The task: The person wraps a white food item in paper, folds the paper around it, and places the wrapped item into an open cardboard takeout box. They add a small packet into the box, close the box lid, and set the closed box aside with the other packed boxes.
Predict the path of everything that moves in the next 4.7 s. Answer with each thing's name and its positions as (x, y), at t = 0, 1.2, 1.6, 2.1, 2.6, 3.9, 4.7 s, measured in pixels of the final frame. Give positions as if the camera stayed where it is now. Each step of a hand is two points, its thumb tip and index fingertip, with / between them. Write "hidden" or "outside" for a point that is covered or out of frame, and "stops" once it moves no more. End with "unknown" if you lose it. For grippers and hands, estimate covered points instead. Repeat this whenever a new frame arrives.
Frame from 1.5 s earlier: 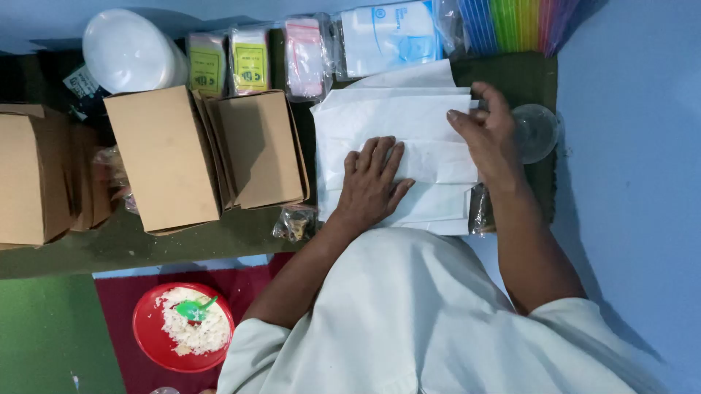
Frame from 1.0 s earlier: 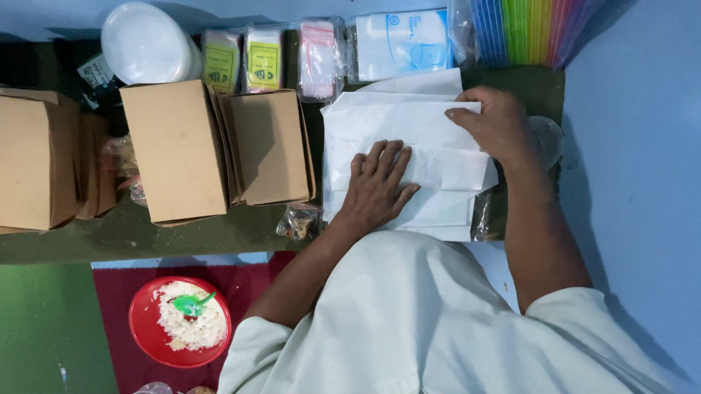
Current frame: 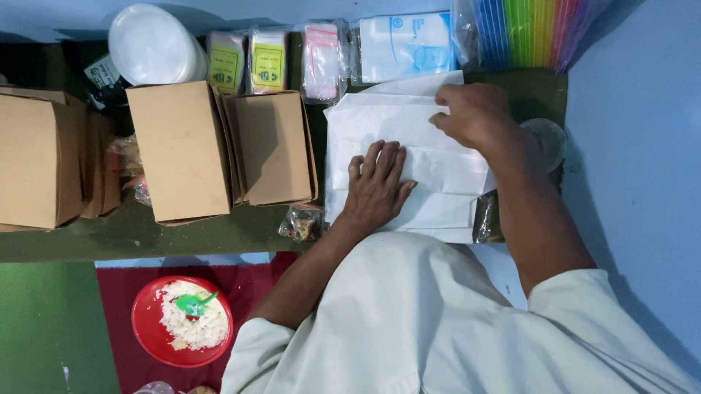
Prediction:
white paper-wrapped food parcel: (403, 158) (400, 161) (399, 165) (400, 173) (399, 164) stops
left hand: (416, 182)/(405, 149) (418, 184)/(408, 156) (419, 184)/(408, 161) (416, 184)/(408, 168) (414, 178)/(402, 159) stops
right hand: (438, 112)/(440, 102) (415, 135)/(407, 128) (415, 151)/(409, 144) (410, 160)/(410, 158) (411, 166)/(412, 164) (408, 165)/(409, 165) (406, 180)/(410, 168)

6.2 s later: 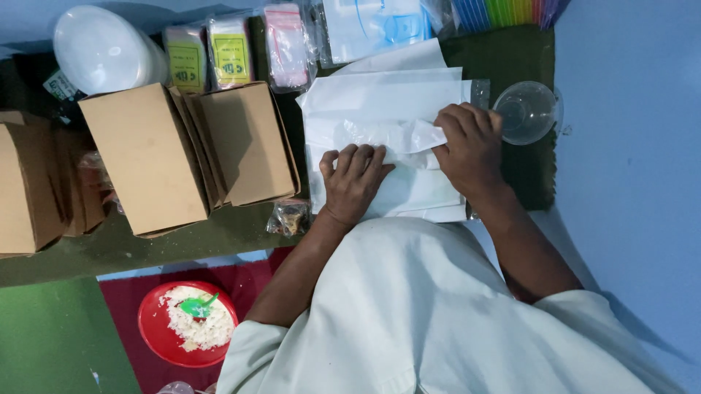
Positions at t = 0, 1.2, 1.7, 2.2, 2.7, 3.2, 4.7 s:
left hand: (391, 159)/(384, 148) (391, 159)/(384, 148) (397, 158)/(383, 147) (399, 156)/(387, 147) (395, 159)/(381, 143) (385, 158)/(368, 139) (393, 155)/(378, 134)
right hand: (438, 127)/(436, 121) (422, 153)/(416, 138) (410, 149)/(408, 145) (408, 151)/(407, 149) (407, 151)/(408, 148) (383, 143)/(382, 133) (383, 146)/(383, 142)

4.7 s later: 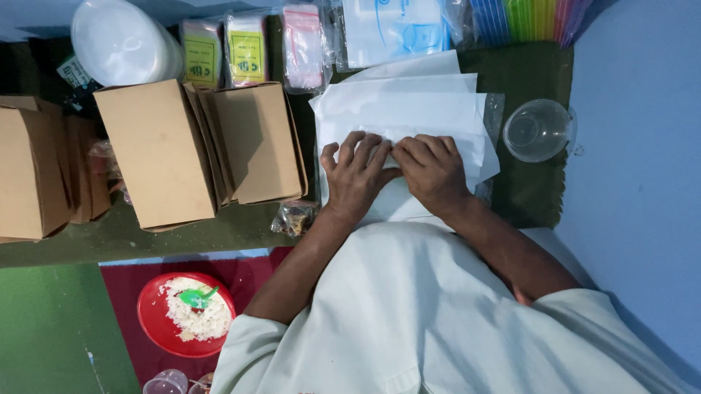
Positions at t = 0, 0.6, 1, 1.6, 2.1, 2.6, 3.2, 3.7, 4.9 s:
left hand: (403, 164)/(390, 142) (402, 164)/(392, 147) (396, 162)/(394, 154) (403, 165)/(398, 154) (404, 165)/(398, 154) (404, 166)/(398, 153) (403, 165)/(398, 152) (402, 165)/(397, 151) (398, 163)/(393, 155)
right hand: (394, 155)/(394, 151) (396, 156)/(394, 153) (396, 168)/(399, 162) (442, 145)/(439, 142) (432, 155)/(434, 120) (429, 144)/(432, 126) (425, 150)/(441, 131) (437, 150)/(446, 139) (407, 139)/(407, 124)

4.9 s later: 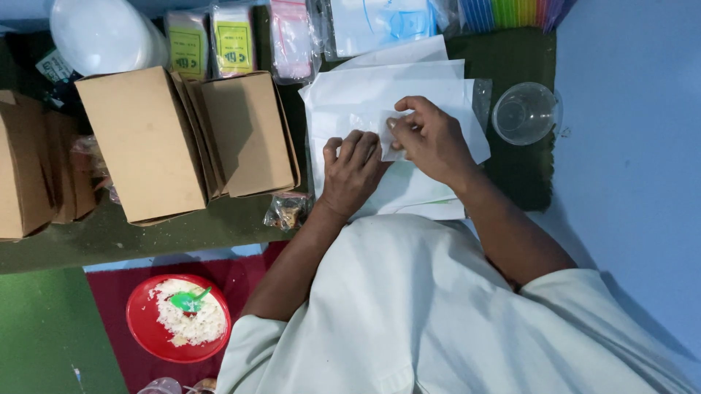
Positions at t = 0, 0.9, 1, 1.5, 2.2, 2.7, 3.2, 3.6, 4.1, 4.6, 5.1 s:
white paper-wrapped food parcel: (380, 137) (382, 139) (383, 139) (379, 139) (367, 137) (362, 137) (358, 137) stops
left hand: (388, 150)/(383, 142) (393, 160)/(384, 140) (390, 158)/(383, 139) (385, 154)/(381, 139) (334, 110)/(338, 96) (331, 126)/(331, 104) (318, 146)/(331, 127) (332, 134)/(335, 134) (328, 128)/(335, 132) (325, 136)/(330, 143) (324, 129)/(322, 117)
right hand: (397, 124)/(396, 110) (417, 122)/(409, 116) (424, 122)/(415, 116) (386, 139)/(383, 112) (383, 145)/(382, 115) (375, 147)/(373, 117) (374, 146)/(370, 116) (375, 146)/(367, 116) (374, 144)/(363, 125) (372, 149)/(357, 138) (374, 145)/(360, 142)

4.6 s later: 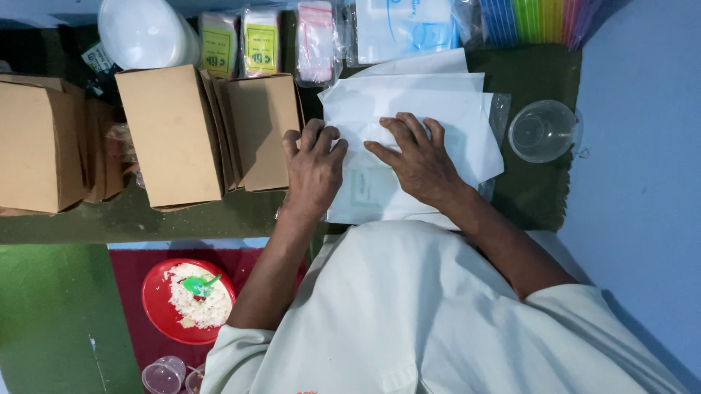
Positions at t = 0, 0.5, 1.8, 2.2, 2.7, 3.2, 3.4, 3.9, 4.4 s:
left hand: (340, 140)/(344, 146) (340, 132)/(339, 121) (353, 144)/(338, 121) (342, 135)/(336, 130) (348, 148)/(337, 138) (354, 149)/(342, 140) (351, 147)/(343, 145) (354, 144)/(347, 147) (357, 143)/(350, 144)

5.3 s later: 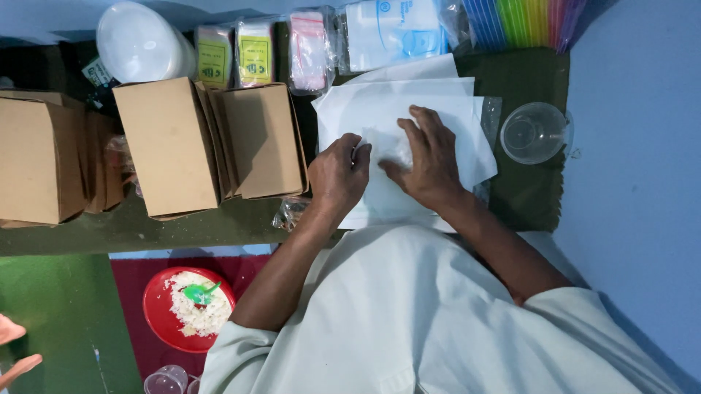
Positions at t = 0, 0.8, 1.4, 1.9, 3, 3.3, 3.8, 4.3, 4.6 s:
white paper-wrapped food parcel: (383, 147) (393, 149) (403, 148) (403, 146) (402, 144) (402, 143) (400, 141) (394, 142) (394, 144)
left hand: (366, 147)/(360, 143) (390, 151)/(387, 146) (405, 147)/(408, 130) (402, 158)/(395, 121) (403, 161)/(393, 126) (407, 162)/(392, 123) (406, 163)/(388, 122) (404, 163)/(379, 121) (402, 163)/(377, 121)
right hand: (382, 158)/(399, 119) (396, 157)/(396, 140) (426, 146)/(425, 123) (415, 140)/(420, 136) (420, 124)/(419, 123) (420, 139)/(436, 125) (399, 143)/(421, 129) (400, 141)/(409, 130) (387, 147)/(403, 131)

